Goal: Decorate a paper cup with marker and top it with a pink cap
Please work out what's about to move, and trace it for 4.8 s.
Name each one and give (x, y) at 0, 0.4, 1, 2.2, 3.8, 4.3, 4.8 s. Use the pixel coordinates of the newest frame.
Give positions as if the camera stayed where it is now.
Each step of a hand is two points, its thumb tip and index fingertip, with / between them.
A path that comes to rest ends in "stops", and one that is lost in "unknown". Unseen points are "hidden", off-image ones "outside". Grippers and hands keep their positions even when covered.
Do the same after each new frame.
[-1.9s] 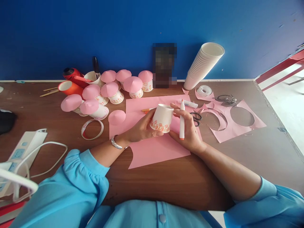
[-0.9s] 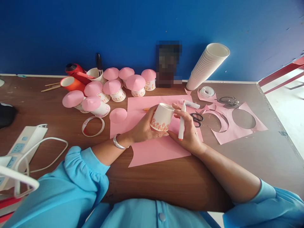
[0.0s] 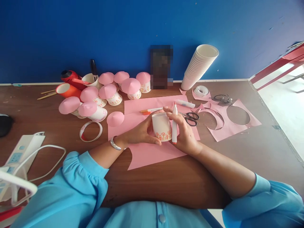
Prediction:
white paper cup with red drawings: (161, 127) (151, 112) (152, 113) (152, 114) (156, 116) (154, 115) (153, 114)
white marker with red end: (174, 123) (181, 122) (175, 110) (189, 108) (173, 131) (173, 130) (177, 126)
left hand: (163, 146)/(169, 111) (154, 122)/(156, 109) (159, 131)/(161, 107) (160, 127)/(159, 110) (168, 131)/(160, 113) unknown
right hand: (161, 133)/(166, 113) (160, 135)/(169, 110) (158, 120)/(167, 100) (179, 106)/(176, 108) (163, 123)/(157, 120) (163, 121)/(160, 121) (167, 117)/(165, 117)

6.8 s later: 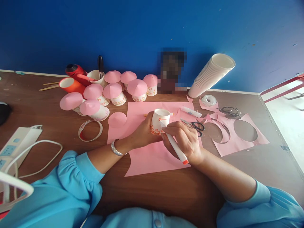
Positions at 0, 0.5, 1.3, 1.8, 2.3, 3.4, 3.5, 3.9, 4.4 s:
white marker with red end: (174, 144) (173, 145) (178, 141) (184, 140) (186, 135) (178, 145) (178, 146) (177, 146) (181, 141)
left hand: (173, 137)/(161, 129) (170, 136)/(163, 126) (170, 134)/(163, 122) (167, 134)/(164, 116) (169, 136)/(168, 117) (174, 139)/(166, 124) (174, 140)/(165, 124) (175, 138)/(163, 127) (172, 136)/(169, 124)
right hand: (165, 131)/(163, 133) (164, 134)/(162, 135) (169, 130)/(167, 131) (173, 128)/(171, 129) (173, 125)/(172, 126) (168, 133)/(165, 133) (167, 134)/(164, 133) (167, 134)/(163, 133) (171, 129)/(169, 130)

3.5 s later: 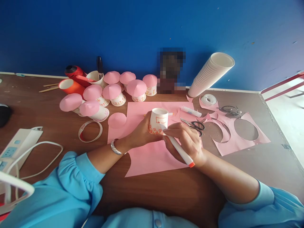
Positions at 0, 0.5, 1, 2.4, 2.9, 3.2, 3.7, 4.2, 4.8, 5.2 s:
white marker with red end: (177, 146) (176, 146) (181, 141) (181, 143) (180, 142) (180, 144) (194, 133) (179, 117) (178, 118) (184, 116)
right hand: (167, 134)/(164, 133) (167, 134)/(162, 133) (171, 129)/(169, 130) (170, 130)/(167, 130) (170, 130)/(167, 131) (170, 131)/(167, 133) (176, 131)/(174, 123) (161, 139)/(171, 104) (167, 124)/(171, 105) (162, 129)/(177, 101)

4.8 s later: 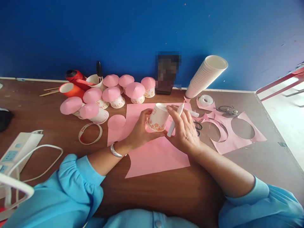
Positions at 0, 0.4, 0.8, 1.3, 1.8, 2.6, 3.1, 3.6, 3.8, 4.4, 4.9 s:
white paper cup with red drawings: (159, 118) (160, 119) (158, 120) (152, 117) (155, 118) (158, 119) (158, 118) (159, 118) (159, 118) (158, 118) (156, 117)
white marker with red end: (176, 119) (181, 116) (176, 122) (178, 162) (183, 147) (171, 145) (170, 143) (169, 142) (169, 141) (170, 141) (173, 138)
left hand: (166, 135)/(155, 111) (157, 130)/(164, 117) (165, 136)/(165, 118) (152, 130)/(162, 124) unknown
right hand: (165, 125)/(168, 106) (161, 130)/(174, 102) (162, 129)/(168, 109) (165, 165)/(157, 150) (170, 147)/(163, 132) (161, 137)/(161, 136) (161, 135)/(161, 134) (160, 135)/(160, 133) (161, 134)/(160, 132) (162, 132)/(161, 132) (165, 129)/(165, 129)

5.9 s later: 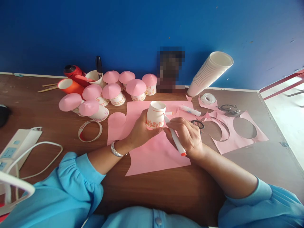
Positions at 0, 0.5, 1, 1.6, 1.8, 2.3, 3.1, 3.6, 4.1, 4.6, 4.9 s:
white marker with red end: (175, 136) (173, 137) (168, 143) (168, 139) (167, 139) (166, 141) (169, 140) (171, 138) (172, 137) stops
right hand: (167, 127)/(167, 127) (166, 129)/(166, 130) (161, 134)/(159, 134) (161, 130)/(160, 130) (161, 130)/(160, 130) (159, 132)/(159, 133) (161, 131)/(160, 131) (164, 130)/(162, 129) (166, 128)/(165, 128) stops

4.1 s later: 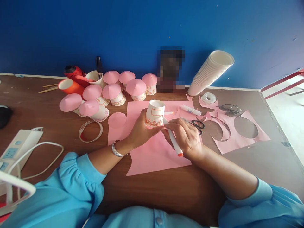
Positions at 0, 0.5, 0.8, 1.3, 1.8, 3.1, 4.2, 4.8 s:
right hand: (166, 128)/(165, 128) (167, 128)/(167, 128) (166, 129)/(166, 128) (165, 131)/(165, 130) (161, 131)/(159, 130) (167, 128)/(165, 127) stops

